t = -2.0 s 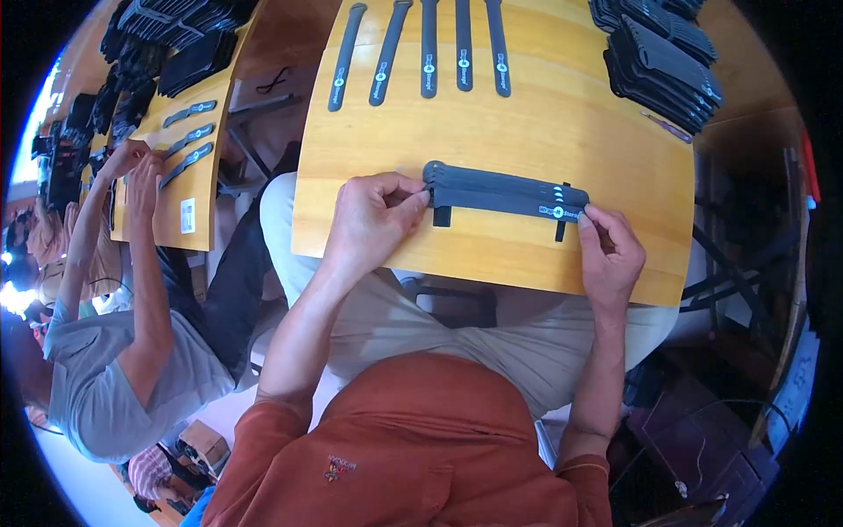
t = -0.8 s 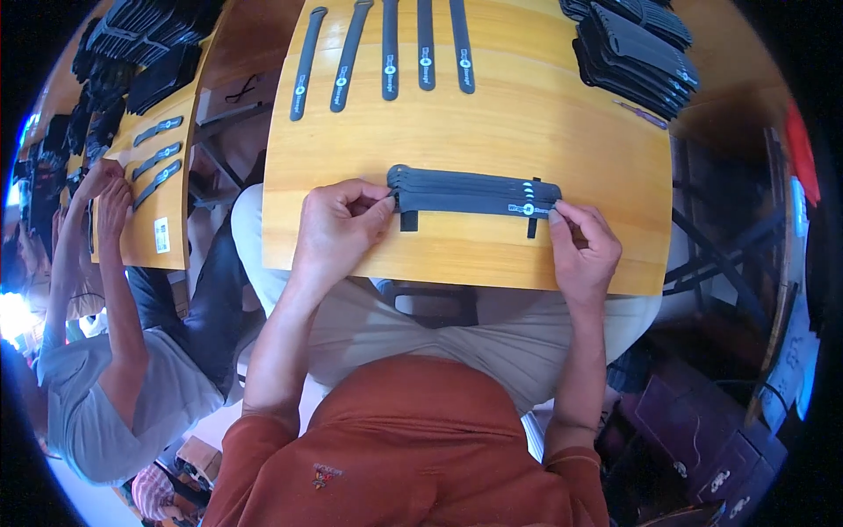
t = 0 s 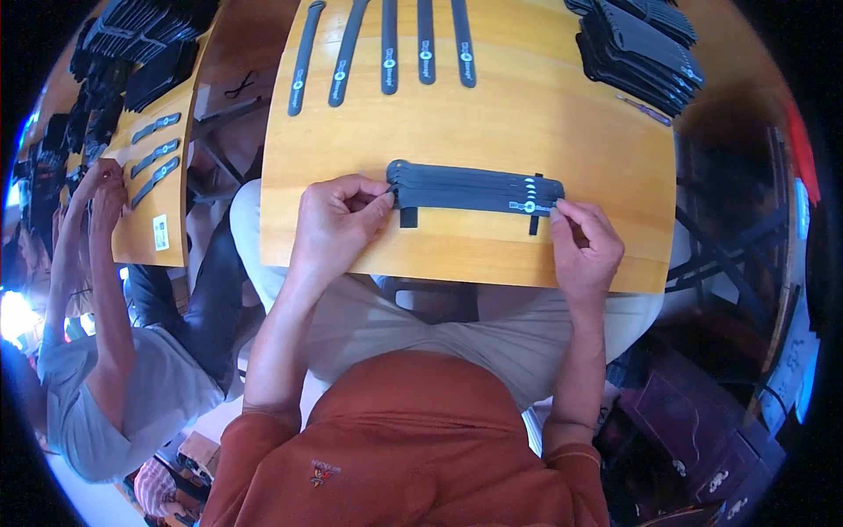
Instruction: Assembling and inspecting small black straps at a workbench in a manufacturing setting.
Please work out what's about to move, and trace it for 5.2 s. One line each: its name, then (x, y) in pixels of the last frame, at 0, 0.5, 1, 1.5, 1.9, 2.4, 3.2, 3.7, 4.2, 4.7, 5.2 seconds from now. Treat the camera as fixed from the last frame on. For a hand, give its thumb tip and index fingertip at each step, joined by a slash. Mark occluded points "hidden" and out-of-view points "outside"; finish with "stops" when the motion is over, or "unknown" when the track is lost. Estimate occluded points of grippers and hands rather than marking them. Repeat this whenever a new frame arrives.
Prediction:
black strap with logo: (464, 38) (464, 38) (464, 38) (464, 38) (464, 38) (464, 38) (464, 38) (464, 38) (464, 38) (464, 38) (483, 34)
left hand: (386, 198)/(388, 196) (389, 198)/(389, 198) (385, 199)/(387, 199) (384, 200)/(384, 199) (389, 201)/(388, 198) (388, 200)/(388, 197) (391, 197)/(389, 195) (390, 194)/(388, 191) (408, 222)/(405, 182) (406, 244)/(399, 185) unknown
right hand: (557, 211)/(560, 204) (557, 214)/(559, 206) (556, 213)/(558, 207) (555, 214)/(556, 206) (556, 213)/(558, 204) (557, 213)/(557, 204) (558, 219)/(556, 206) (442, 238)/(455, 192) (439, 237)/(452, 192) (523, 221)/(537, 189) (499, 100)/(505, 80)

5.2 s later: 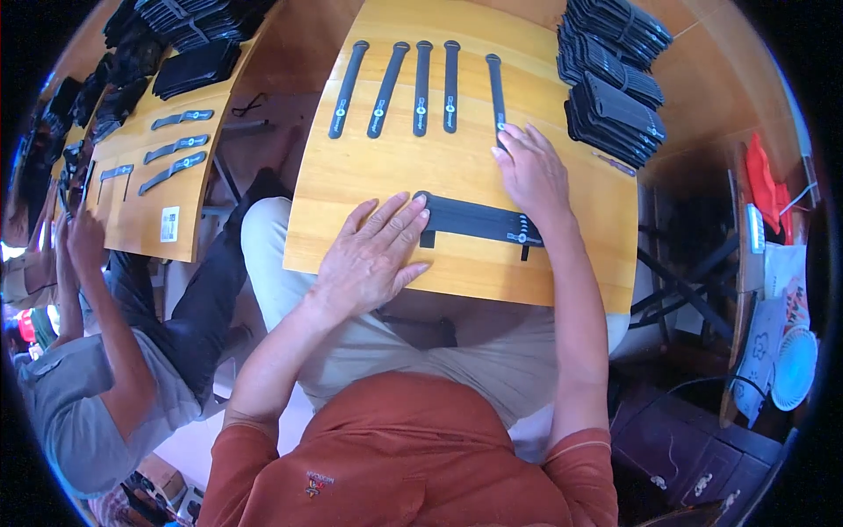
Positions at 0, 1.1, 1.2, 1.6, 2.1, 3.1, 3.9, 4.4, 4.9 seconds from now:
black strap with logo: (498, 96) (575, 293) (579, 313) (499, 299) (482, 256) (480, 233) stops
right hand: (501, 152)/(506, 136) (543, 346)/(546, 340) (535, 355)/(537, 349) (521, 348)/(529, 339) (543, 272)/(546, 263) (543, 246)/(544, 235) stops

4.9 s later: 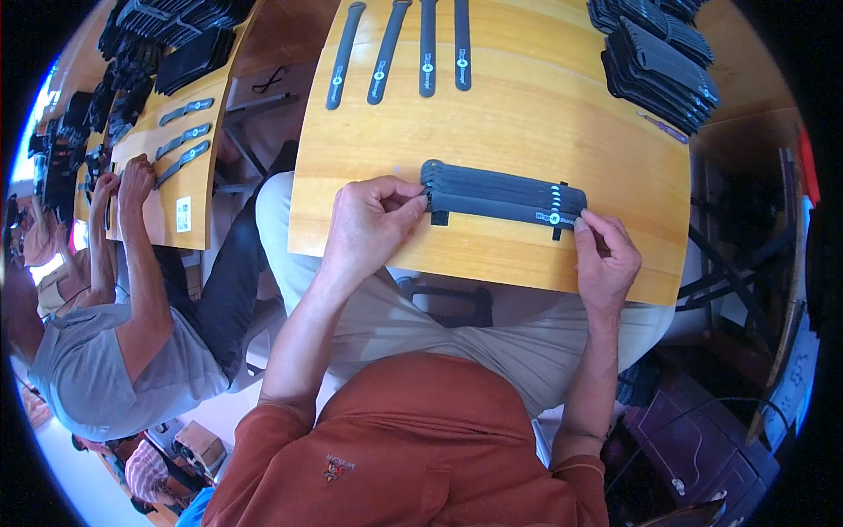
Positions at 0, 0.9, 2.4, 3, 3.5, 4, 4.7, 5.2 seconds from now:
left hand: (421, 200)/(419, 198) (422, 198)/(419, 198) (418, 199)/(417, 196) (421, 200)/(418, 196) (420, 198)/(419, 194) (444, 241)/(444, 198) (425, 250)/(429, 193) (432, 251)/(433, 195)
right hand: (580, 224)/(582, 213) (580, 223)/(582, 213) (575, 221)/(578, 213) (575, 229)/(579, 209) (464, 239)/(477, 208) (464, 243)/(476, 210) (555, 237)/(568, 217) (478, 97)/(484, 77)

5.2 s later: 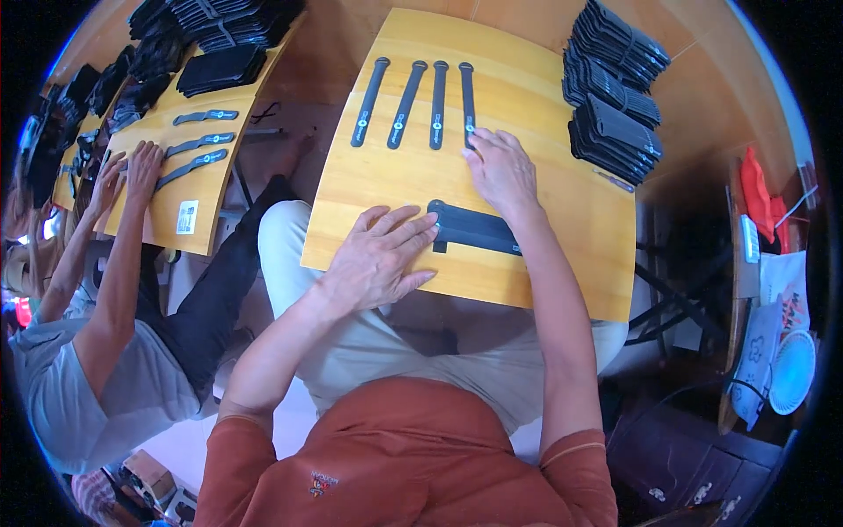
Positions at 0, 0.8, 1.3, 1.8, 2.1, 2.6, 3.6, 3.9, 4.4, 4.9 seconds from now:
black strap with logo: (469, 104) (548, 166) (462, 278) (484, 273) (482, 268) (487, 247) stops
left hand: (427, 275)/(431, 229) (422, 272)/(424, 236) (416, 227)/(435, 229) (414, 257)/(416, 248) (414, 259)/(415, 246) (422, 234)/(425, 223) (417, 235)/(419, 229) stops
right hand: (469, 153)/(474, 137) (565, 197)/(563, 179) (522, 322)/(523, 318) (541, 292)/(544, 281) (539, 285)/(543, 272) (546, 265)/(547, 253) stops

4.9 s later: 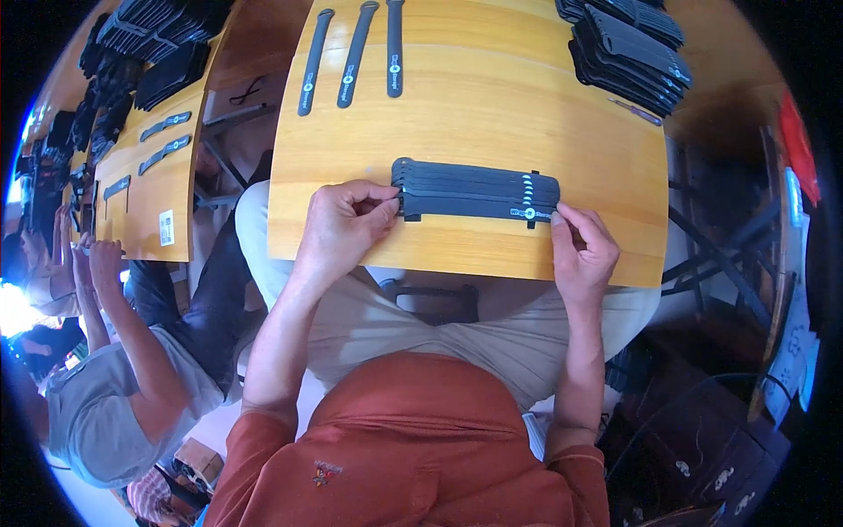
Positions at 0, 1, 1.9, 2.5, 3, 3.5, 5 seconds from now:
black strap with logo: (394, 47) (394, 47) (394, 47) (394, 47) (394, 47) (394, 47) (442, 40)
right hand: (557, 216)/(558, 206) (555, 217)/(557, 207) (557, 218)/(557, 207) (557, 222)/(559, 209) (475, 240)/(485, 204) (473, 238)/(481, 203) (458, 97)/(464, 87)

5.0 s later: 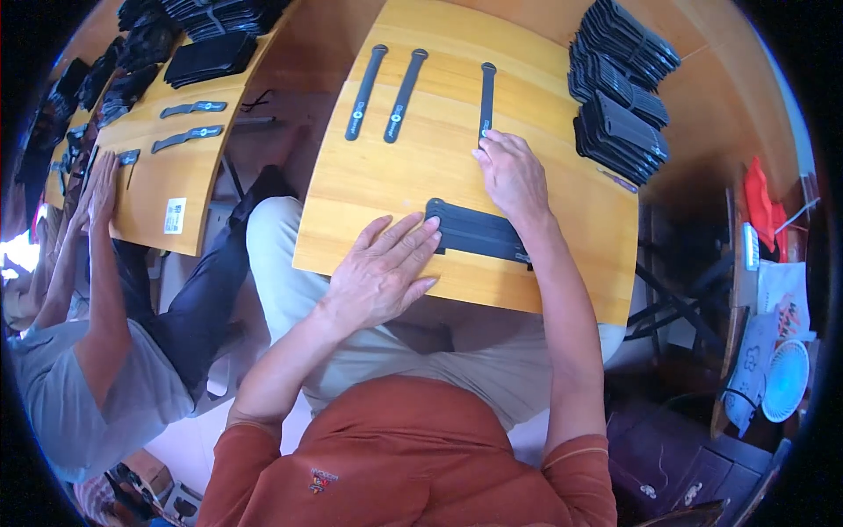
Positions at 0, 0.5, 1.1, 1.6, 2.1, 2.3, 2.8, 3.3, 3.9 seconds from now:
black strap with logo: (486, 105) (506, 189) (472, 274) (486, 257) stops
right hand: (481, 154)/(486, 145) (553, 256)/(558, 252) (534, 299)/(537, 294) (546, 274)/(545, 266) stops

